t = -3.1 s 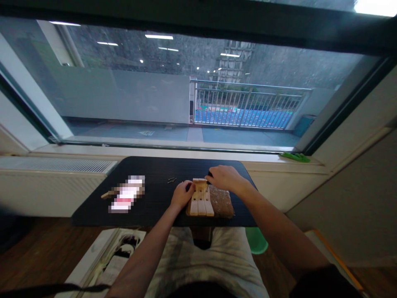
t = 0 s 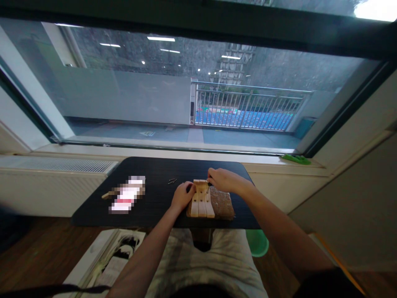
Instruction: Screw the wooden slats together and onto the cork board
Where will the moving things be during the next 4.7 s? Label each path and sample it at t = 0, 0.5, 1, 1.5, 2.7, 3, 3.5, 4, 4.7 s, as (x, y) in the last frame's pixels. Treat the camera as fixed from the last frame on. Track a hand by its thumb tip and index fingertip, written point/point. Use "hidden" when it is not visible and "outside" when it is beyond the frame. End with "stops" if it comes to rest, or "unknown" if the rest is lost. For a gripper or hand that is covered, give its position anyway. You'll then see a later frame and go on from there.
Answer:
right hand: (208, 179)/(210, 180) (208, 180)/(211, 179) (206, 181)/(210, 179) (209, 179)/(207, 177) (211, 182)/(206, 169) stops

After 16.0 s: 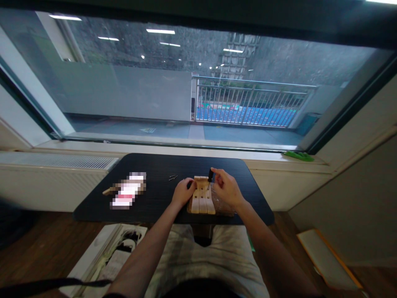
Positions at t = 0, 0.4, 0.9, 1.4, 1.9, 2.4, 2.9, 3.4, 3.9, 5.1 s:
right hand: (216, 183)/(209, 170) (216, 183)/(210, 169) (219, 184)/(211, 170) (219, 181)/(213, 171) (215, 175)/(211, 172) (214, 174)/(206, 170) (213, 174)/(205, 170) stops

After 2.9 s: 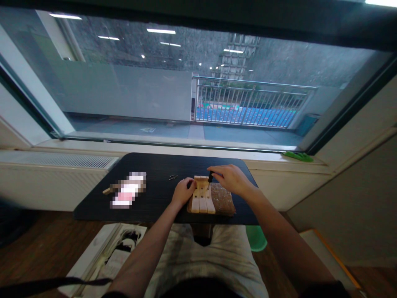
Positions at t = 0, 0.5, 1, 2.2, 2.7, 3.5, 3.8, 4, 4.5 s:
right hand: (213, 174)/(205, 170) (212, 174)/(206, 169) (213, 173)/(208, 169) (211, 173)/(211, 173) (211, 173)/(211, 173) (210, 173)/(212, 173) (210, 173)/(213, 173) stops

